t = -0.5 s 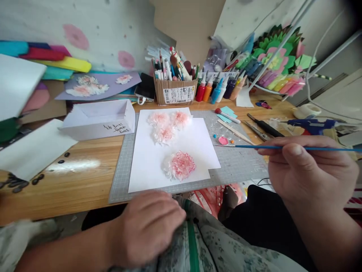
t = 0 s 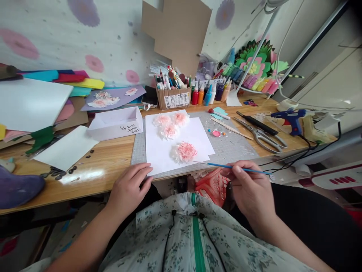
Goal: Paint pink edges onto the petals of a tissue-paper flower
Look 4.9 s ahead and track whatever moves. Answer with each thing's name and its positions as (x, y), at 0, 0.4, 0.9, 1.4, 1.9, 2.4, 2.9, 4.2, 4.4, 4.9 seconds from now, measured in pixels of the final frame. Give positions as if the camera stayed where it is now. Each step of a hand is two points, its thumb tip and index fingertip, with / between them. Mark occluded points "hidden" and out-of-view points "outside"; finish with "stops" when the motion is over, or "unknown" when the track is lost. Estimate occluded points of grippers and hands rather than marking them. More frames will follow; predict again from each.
thin blue paintbrush: (232, 168) (217, 169) (214, 167) (212, 169) (211, 170) (211, 168) (212, 168) stops
right hand: (234, 166)/(235, 167) (217, 168)/(219, 168) (212, 167)/(215, 166) (211, 169)/(213, 168) (209, 170)/(212, 168) (210, 168)/(213, 168) (211, 168)/(214, 167) (211, 168)/(214, 168) (212, 167)/(215, 168) (214, 167)/(217, 168)

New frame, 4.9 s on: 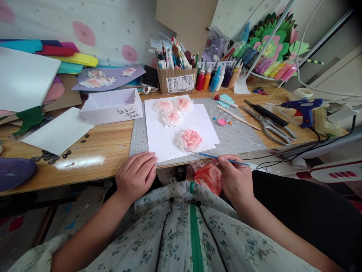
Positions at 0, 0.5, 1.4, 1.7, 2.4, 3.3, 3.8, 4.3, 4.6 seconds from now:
thin blue paintbrush: (219, 158) (217, 158) (252, 116) (261, 113) (225, 169) (220, 171) (216, 170) stops
right hand: (219, 156)/(222, 158) (218, 157)/(221, 159) (257, 109)/(255, 108) (260, 108)/(259, 109) (222, 171)/(221, 169) (215, 171)/(213, 170) (213, 171)/(211, 170) stops

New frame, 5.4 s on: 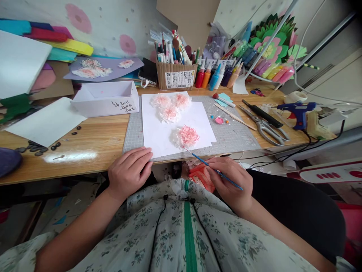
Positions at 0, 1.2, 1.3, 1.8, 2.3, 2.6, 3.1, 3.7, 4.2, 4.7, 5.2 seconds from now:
thin blue paintbrush: (213, 168) (217, 167) (220, 168) (221, 169) (224, 170) (225, 169) (224, 170) (257, 115) (269, 130) (234, 157) (229, 157)
left hand: (149, 161)/(154, 155) (148, 160)/(154, 155) (149, 160)/(154, 155) (149, 160)/(155, 155) (148, 160)/(155, 155) (148, 161)/(155, 155) (148, 161)/(155, 155) (153, 159)/(155, 155) (151, 152)/(154, 149) stops
right hand: (210, 169)/(207, 169) (212, 168)/(212, 168) (214, 167)/(214, 168) (215, 168)/(215, 170) (217, 168)/(217, 169) (218, 167)/(217, 168) (217, 169)/(216, 170) (251, 114)/(249, 118) (257, 128)/(257, 129) (225, 156)/(225, 156) (220, 157)/(221, 157)

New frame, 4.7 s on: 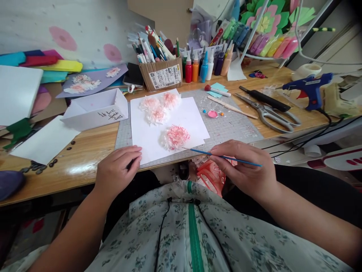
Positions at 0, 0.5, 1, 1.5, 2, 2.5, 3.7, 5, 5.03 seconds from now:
thin blue paintbrush: (221, 156) (217, 156) (216, 158) (213, 158) (217, 158) (218, 156) (216, 159) stops
right hand: (212, 157)/(210, 157) (207, 158)/(207, 158) (209, 159)/(208, 159) (207, 160)/(206, 160) (208, 159)/(206, 159) (210, 156)/(209, 157) (208, 158)/(205, 159) stops

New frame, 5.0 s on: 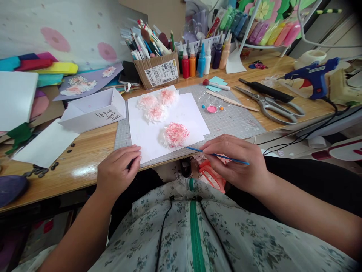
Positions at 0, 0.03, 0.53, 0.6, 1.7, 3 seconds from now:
thin blue paintbrush: (214, 154) (214, 154) (217, 153) (217, 154) (217, 149) (221, 146)
right hand: (209, 155)/(203, 157) (209, 155)/(203, 157) (211, 156)/(204, 157) (210, 155)/(204, 158) (211, 151)/(206, 153) (214, 146)/(210, 148)

